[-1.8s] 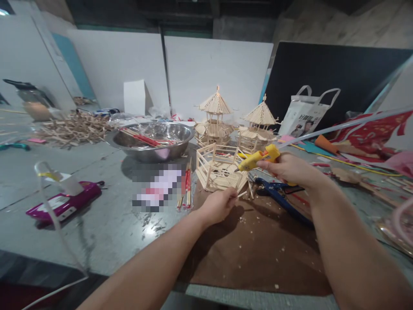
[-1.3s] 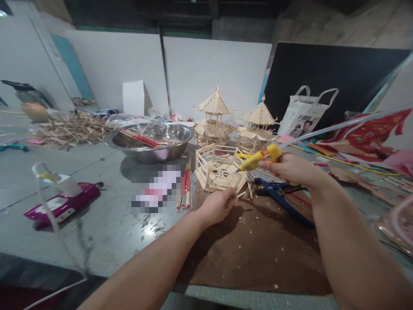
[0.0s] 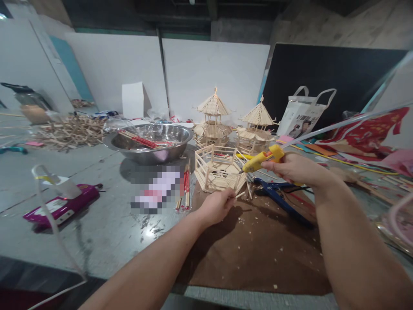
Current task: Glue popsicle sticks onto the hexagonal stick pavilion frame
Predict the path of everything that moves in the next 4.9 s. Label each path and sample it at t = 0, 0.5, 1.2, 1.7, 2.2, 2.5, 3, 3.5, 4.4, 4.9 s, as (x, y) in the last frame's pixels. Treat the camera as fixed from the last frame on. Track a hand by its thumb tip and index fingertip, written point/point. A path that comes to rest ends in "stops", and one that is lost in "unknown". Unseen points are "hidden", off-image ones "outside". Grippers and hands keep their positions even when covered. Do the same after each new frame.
yellow hot glue gun: (267, 158) (279, 149) (291, 168) (288, 168) (295, 174) stops
short wooden stick: (239, 195) (238, 196) (237, 192) (239, 192) (235, 188) (225, 169) (222, 172) stops
left hand: (234, 200)/(234, 201) (233, 200)/(234, 202) (233, 197)/(236, 197) (235, 195)/(235, 198) (233, 190)/(232, 196) (206, 172)/(206, 169) stops
right hand: (261, 165)/(274, 174) (274, 154)/(283, 165) (288, 175)/(293, 175) (293, 167)/(294, 169) (240, 187)/(239, 190) (244, 168)/(242, 170) (239, 171)/(238, 174) (237, 172)/(237, 175) stops

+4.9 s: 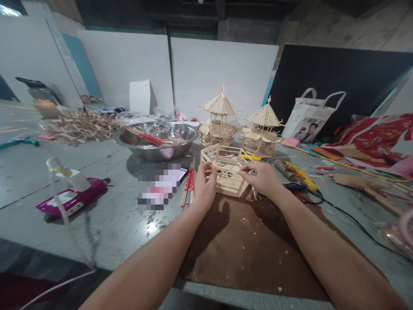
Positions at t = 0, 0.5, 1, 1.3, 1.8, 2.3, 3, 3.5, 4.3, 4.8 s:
left hand: (215, 171)/(212, 164) (218, 169)/(214, 162) (215, 167)/(210, 160) (214, 166)/(210, 159) (214, 166)/(211, 160) (211, 166)/(210, 158) (207, 166)/(204, 161) (237, 200)/(235, 204) (212, 177)/(215, 179) (208, 174)/(212, 175)
right hand: (242, 172)/(240, 175) (242, 172)/(239, 175) (248, 172)/(247, 173) (247, 173)/(245, 175) (246, 173)/(246, 175) (247, 172)/(244, 173) (254, 165)/(249, 164) (248, 172)/(245, 171) (233, 173)/(232, 174) (258, 160)/(256, 156)

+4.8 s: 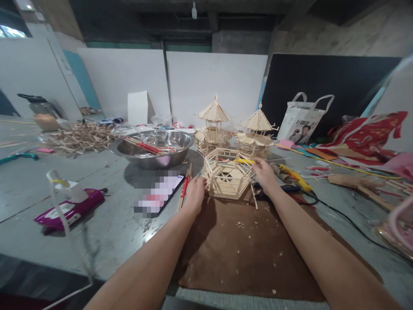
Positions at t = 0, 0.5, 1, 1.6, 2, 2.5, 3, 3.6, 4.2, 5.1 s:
hexagonal stick pavilion frame: (228, 175) (225, 176) (221, 178) stops
left hand: (204, 180)/(208, 181) (197, 172)/(205, 173) (191, 170)/(196, 166) (192, 169)/(197, 165) (191, 169)/(198, 165) (196, 170)/(194, 167) (197, 172)/(196, 168) stops
right hand: (252, 164)/(251, 160) (253, 166)/(250, 168) (248, 164)/(249, 172) (248, 164)/(249, 172) (248, 165)/(249, 172) (248, 165)/(248, 172) (248, 165)/(249, 173) (246, 167)/(248, 175) stops

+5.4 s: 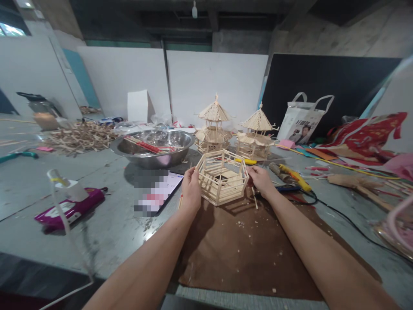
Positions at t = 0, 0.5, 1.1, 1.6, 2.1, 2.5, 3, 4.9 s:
left hand: (197, 171)/(197, 169) (191, 169)/(199, 169) (189, 168)/(197, 167) (188, 168)/(198, 167) (214, 181)/(208, 163) (240, 209)/(248, 198) (188, 172)/(200, 172) (187, 169)/(199, 176)
right hand: (245, 167)/(247, 174) (245, 167)/(247, 174) (246, 167)/(246, 174) (246, 167)/(247, 174) (281, 145)/(277, 150) (258, 156)/(258, 159) (239, 173)/(240, 167) (254, 168)/(250, 173)

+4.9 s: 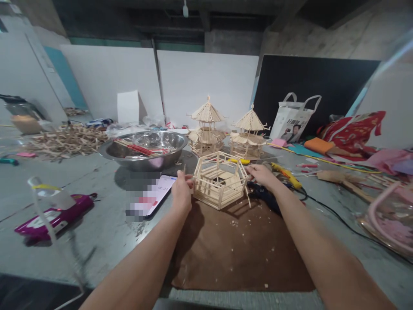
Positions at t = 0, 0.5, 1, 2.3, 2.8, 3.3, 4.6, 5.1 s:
hexagonal stick pavilion frame: (220, 180) (221, 180) hidden (210, 181) stops
right hand: (247, 169)/(243, 173) (262, 177)/(258, 178) (259, 180)/(257, 180) (253, 170)/(250, 170) (245, 172)/(243, 170) (238, 164)/(239, 161) (239, 174)/(239, 174) (229, 167)/(230, 165)

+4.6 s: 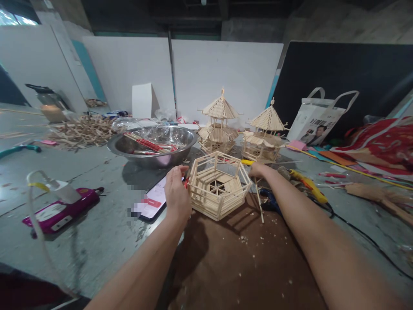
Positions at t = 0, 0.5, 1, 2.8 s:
right hand: (251, 177)/(251, 177) (240, 168)/(241, 166) (240, 171)/(241, 169) (230, 163)/(230, 164)

